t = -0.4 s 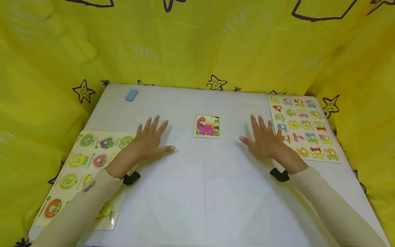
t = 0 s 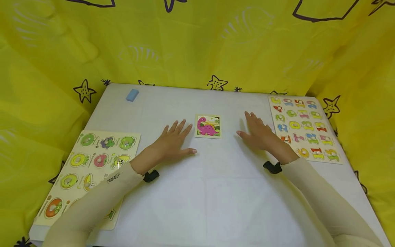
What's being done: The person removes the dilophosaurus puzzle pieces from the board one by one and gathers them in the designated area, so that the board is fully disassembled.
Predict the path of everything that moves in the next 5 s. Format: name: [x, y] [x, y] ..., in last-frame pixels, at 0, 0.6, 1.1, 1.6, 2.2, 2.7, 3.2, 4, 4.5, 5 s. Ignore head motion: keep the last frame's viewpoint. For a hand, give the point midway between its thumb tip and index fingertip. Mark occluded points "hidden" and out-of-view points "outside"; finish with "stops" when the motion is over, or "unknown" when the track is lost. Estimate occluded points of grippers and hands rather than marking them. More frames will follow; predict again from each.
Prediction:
left hand: [197, 138] [220, 142] [208, 140] unknown
right hand: [245, 121] [231, 117] [223, 117] [208, 118] [203, 119] [203, 119] [203, 119] [203, 120] [202, 119] [205, 116]

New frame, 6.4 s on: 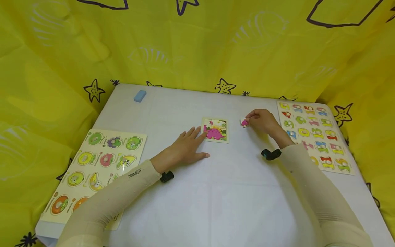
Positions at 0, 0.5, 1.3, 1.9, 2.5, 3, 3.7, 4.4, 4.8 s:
right hand: [250, 119] [250, 120] [246, 118] [227, 120] [217, 123] stops

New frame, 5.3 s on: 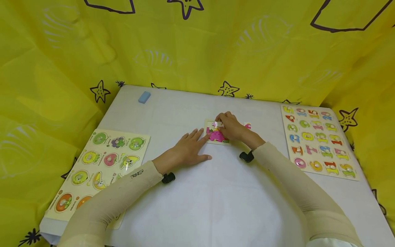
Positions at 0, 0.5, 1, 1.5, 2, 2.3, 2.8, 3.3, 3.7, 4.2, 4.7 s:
pale puzzle piece with pink snout: [217, 124] [217, 124] [218, 125] [222, 120] [245, 117] [259, 125] stops
right hand: [220, 125] [221, 123] [223, 124] [228, 119] [253, 116] [265, 122] [265, 124] [264, 124] [255, 121] [234, 124] [227, 126]

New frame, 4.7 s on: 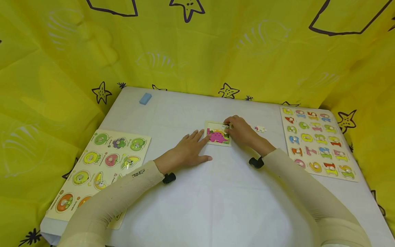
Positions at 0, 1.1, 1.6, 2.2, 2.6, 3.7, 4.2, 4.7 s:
green foliage corner puzzle piece: [226, 127] [226, 127] [225, 127] [228, 126] [245, 117] [276, 132] stops
right hand: [227, 127] [227, 127] [229, 125] [232, 123] [250, 115] [281, 129] [277, 128] [253, 125]

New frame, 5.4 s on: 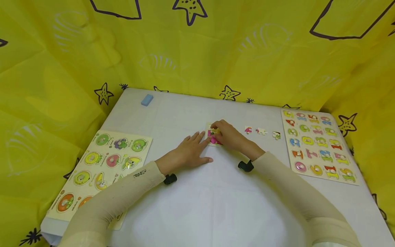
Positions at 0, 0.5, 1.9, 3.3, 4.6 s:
pink and green dinosaur neck puzzle piece: [211, 133] [211, 133] [212, 133] [247, 127] [247, 139]
right hand: [216, 132] [214, 133] [215, 132] [253, 127] [250, 137]

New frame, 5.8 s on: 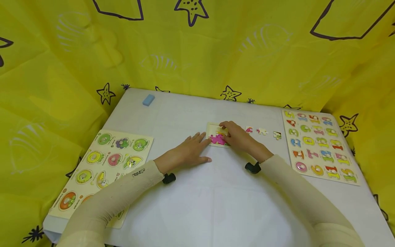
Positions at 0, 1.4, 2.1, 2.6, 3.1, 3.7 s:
pink and orange dinosaur back puzzle piece: [220, 135] [219, 134] [219, 134] [221, 134] [222, 134] [242, 128]
right hand: [223, 131] [221, 133] [221, 134] [224, 132] [226, 129] [248, 124]

